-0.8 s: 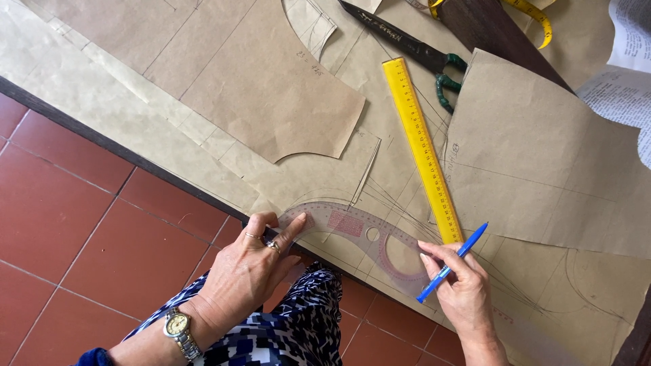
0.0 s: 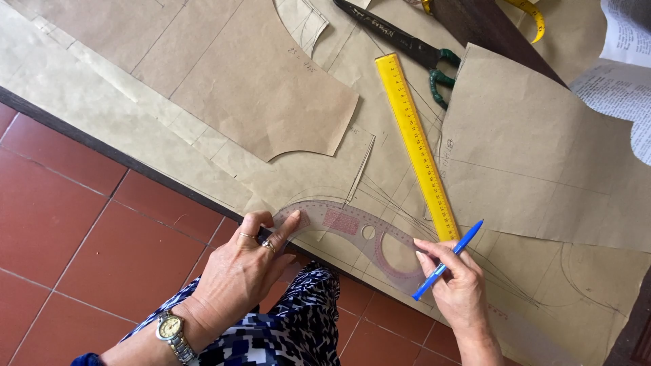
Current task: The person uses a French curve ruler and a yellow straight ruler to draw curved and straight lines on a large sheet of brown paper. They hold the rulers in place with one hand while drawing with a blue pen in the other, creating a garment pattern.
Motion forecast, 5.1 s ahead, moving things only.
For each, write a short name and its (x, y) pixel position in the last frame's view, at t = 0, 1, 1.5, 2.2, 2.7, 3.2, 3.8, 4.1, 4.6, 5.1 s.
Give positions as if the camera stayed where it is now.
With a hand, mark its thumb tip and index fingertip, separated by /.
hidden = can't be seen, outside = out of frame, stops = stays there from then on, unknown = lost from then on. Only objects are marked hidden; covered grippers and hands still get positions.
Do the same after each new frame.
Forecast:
translucent French curve ruler: (398, 254) (397, 254) (397, 255) (397, 255) (397, 254) (396, 255) (398, 255) (398, 254) (386, 258) (384, 257)
blue pen: (449, 259) (448, 259) (448, 260) (449, 259) (447, 258) (448, 259) (450, 261) (488, 261) (315, 181) (305, 178)
left hand: (299, 261)/(297, 217) (299, 259)/(297, 216) (299, 261)/(296, 217) (300, 263)/(296, 216) (300, 260)/(297, 216) (307, 268)/(307, 254) (316, 261)/(322, 246) (323, 265)/(329, 234) (326, 256)/(326, 223) (324, 255)/(326, 228)
right hand: (419, 258)/(416, 243) (419, 257)/(416, 242) (419, 258)/(416, 243) (420, 258)/(417, 242) (419, 258)/(416, 243) (419, 258)/(416, 243) (420, 260)/(418, 244) (465, 243)/(455, 223) (288, 194)/(288, 198) (280, 189)/(288, 198)

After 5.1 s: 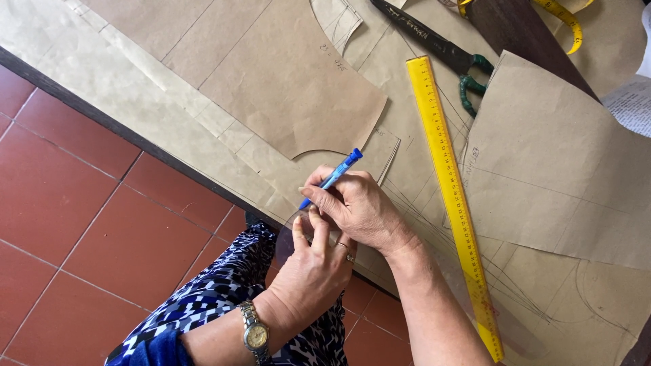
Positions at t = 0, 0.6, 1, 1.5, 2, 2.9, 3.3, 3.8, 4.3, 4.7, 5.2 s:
translucent French curve ruler: (402, 262) (395, 262) (400, 260) (408, 261) (411, 262) (397, 265) (400, 268) (422, 267) (431, 292) (437, 317) (534, 277)
blue pen: (332, 179) (329, 174) (362, 167) (394, 184) (407, 195) (338, 176) (330, 181) (454, 263) (462, 286) (489, 353) (584, 317)
left hand: (341, 257)/(344, 229) (342, 254)/(345, 225) (342, 260)/(351, 229) (339, 262)/(349, 228) (339, 263)/(349, 227) (341, 259)/(345, 233) (341, 256)/(344, 234) (320, 264)/(320, 209) (333, 258)/(325, 262) (317, 232)/(317, 239) (303, 244)/(299, 243)
right hand: (306, 189)/(312, 198) (304, 186)/(310, 193) (337, 180)/(338, 188) (364, 191)/(363, 198) (380, 196)/(381, 203) (313, 189)/(317, 193) (304, 196)/(308, 199) (411, 270)/(436, 241) (428, 280)/(446, 263) (451, 325)/(466, 318) (551, 297)/(557, 290)

